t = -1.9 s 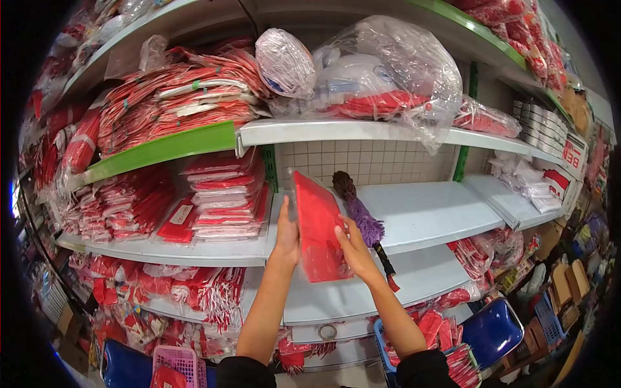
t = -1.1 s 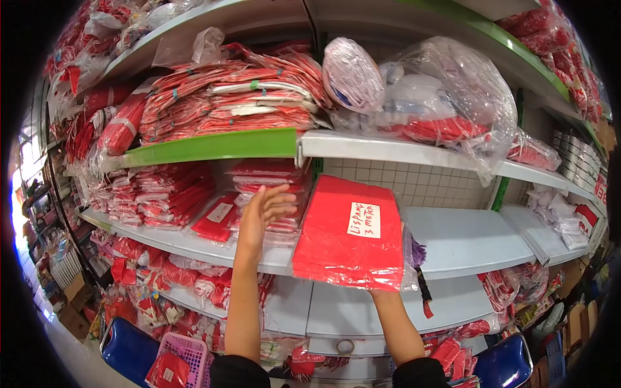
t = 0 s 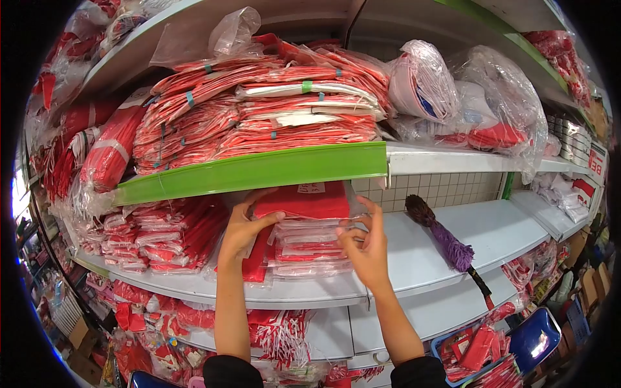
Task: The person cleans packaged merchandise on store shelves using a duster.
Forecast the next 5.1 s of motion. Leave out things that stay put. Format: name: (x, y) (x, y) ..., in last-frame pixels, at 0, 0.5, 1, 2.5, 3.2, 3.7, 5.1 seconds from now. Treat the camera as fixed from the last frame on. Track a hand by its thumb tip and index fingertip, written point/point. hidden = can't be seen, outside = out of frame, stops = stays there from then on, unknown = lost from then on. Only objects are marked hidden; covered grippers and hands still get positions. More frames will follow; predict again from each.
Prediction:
red cloth packet with handwritten label: (303, 201) (304, 192) (306, 191) (303, 185) stops
left hand: (282, 218)/(274, 190) (287, 197)/(278, 182) (276, 192)/(275, 185) outside outside outside outside
right hand: (345, 227)/(359, 201) (323, 212)/(336, 187) (324, 211)/(336, 185) outside outside outside (169, 387)/(166, 379)

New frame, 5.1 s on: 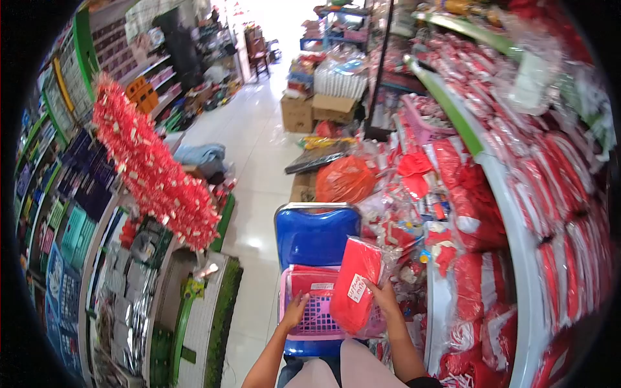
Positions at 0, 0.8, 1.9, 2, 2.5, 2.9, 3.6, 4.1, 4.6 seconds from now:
rounded red cloth packet with handwritten label: (358, 284) (423, 364) hidden hidden hidden hidden hidden hidden hidden
left hand: (310, 299)/(303, 291) (358, 344)/(350, 360) unknown
right hand: (365, 283)/(372, 270) outside unknown

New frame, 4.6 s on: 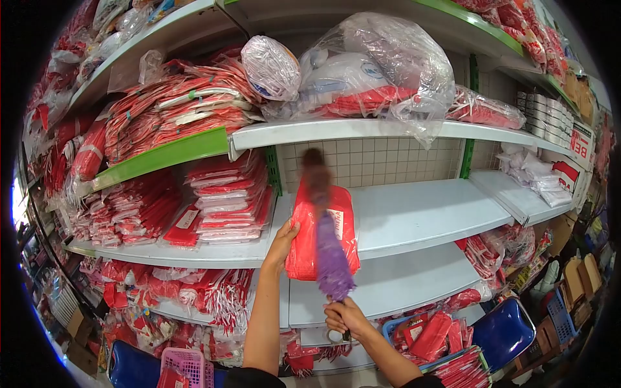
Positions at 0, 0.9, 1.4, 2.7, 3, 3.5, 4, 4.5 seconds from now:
rounded red cloth packet with handwritten label: (318, 231) (319, 231) (325, 237) (380, 267) (354, 262) (340, 262) (346, 257) (344, 258)
purple and brown feather duster: (328, 242) (359, 266) (339, 285) (417, 222) (347, 220) (373, 215) (350, 255) (347, 262)
left hand: (299, 224)/(303, 215) (296, 223)/(302, 217) (296, 222)/(300, 217) (341, 273)/(337, 250) (339, 256)/(348, 258) (334, 268)/(318, 244) (328, 266)/(316, 242) (327, 267)/(316, 244)
right hand: (325, 305)/(333, 308) (347, 328)/(353, 331) (351, 340)/(355, 343) (382, 284)/(384, 289) (356, 271)/(355, 287) (378, 255)/(364, 264) (364, 302)/(364, 323) (376, 302)/(383, 317)

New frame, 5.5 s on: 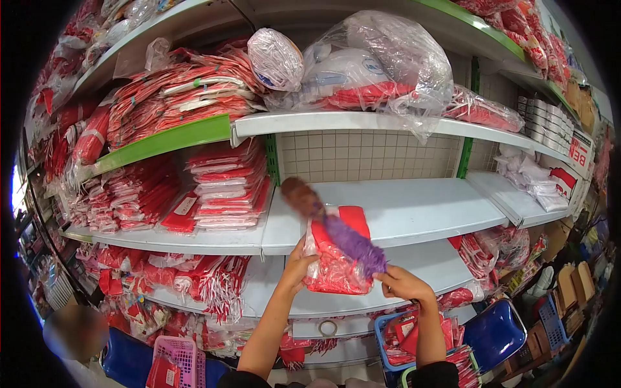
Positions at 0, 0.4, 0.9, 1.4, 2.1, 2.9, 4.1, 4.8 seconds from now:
rounded red cloth packet with handwritten label: (339, 250) (339, 248) (334, 248) (303, 201) (326, 233) (253, 210) (241, 165) (239, 163)
purple and brown feather duster: (345, 239) (332, 253) (370, 206) (376, 211) stops
left hand: (320, 256)/(312, 234) (318, 254)/(311, 234) (317, 252)/(309, 227) (298, 241)/(302, 200) (274, 244)/(251, 222) (195, 202)/(199, 185) (190, 131)/(191, 127) (183, 156)/(186, 152)
right hand: (374, 276)/(380, 284) (363, 296)/(365, 295) (380, 236)/(388, 222) (324, 250)/(315, 241) (386, 227)/(350, 214) (262, 161)/(242, 163) (229, 163)/(234, 145) (213, 180)/(215, 155)

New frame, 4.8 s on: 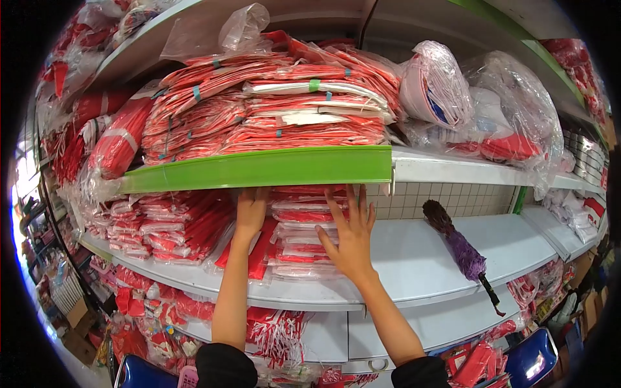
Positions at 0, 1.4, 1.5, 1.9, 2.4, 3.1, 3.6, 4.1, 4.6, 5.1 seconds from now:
flat red cloth packet with handwritten label: outside outside outside outside outside outside outside outside (165, 353) (262, 336)
left hand: (263, 185)/(264, 178) outside outside outside outside outside outside outside (138, 358)/(142, 353) (217, 322)/(242, 320)
right hand: (321, 227)/(330, 194) outside outside outside outside outside outside outside (171, 360)/(167, 343) (283, 351)/(288, 323)

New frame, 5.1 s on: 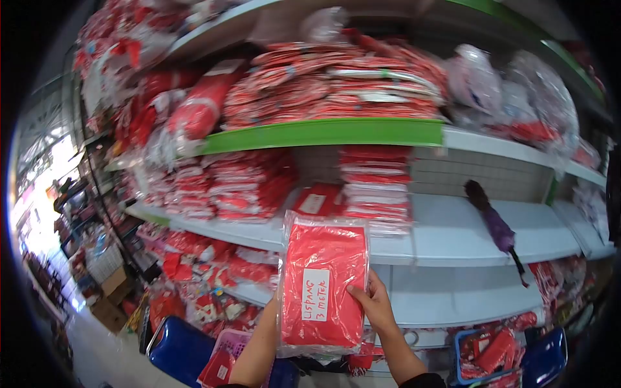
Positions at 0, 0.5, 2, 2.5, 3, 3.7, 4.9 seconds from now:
flat red cloth packet with handwritten label: (323, 283) (441, 252) (444, 244) (444, 246) (446, 246) (441, 243) (437, 245)
purple and brown feather duster: (498, 228) (498, 228) (474, 245) (470, 239) (434, 277) (452, 265) (464, 265)
left hand: (288, 265)/(309, 266) (418, 221)/(434, 220) (427, 207)/(441, 208) (428, 207)/(442, 208) (428, 211)/(442, 212) (425, 215)/(437, 217) (421, 211)/(436, 211)
right hand: (348, 287)/(354, 264) (514, 247)/(525, 229) (485, 286)/(481, 286) (485, 279)/(480, 276) (461, 326)/(458, 317) (464, 319)/(465, 307) (485, 313)/(483, 302)

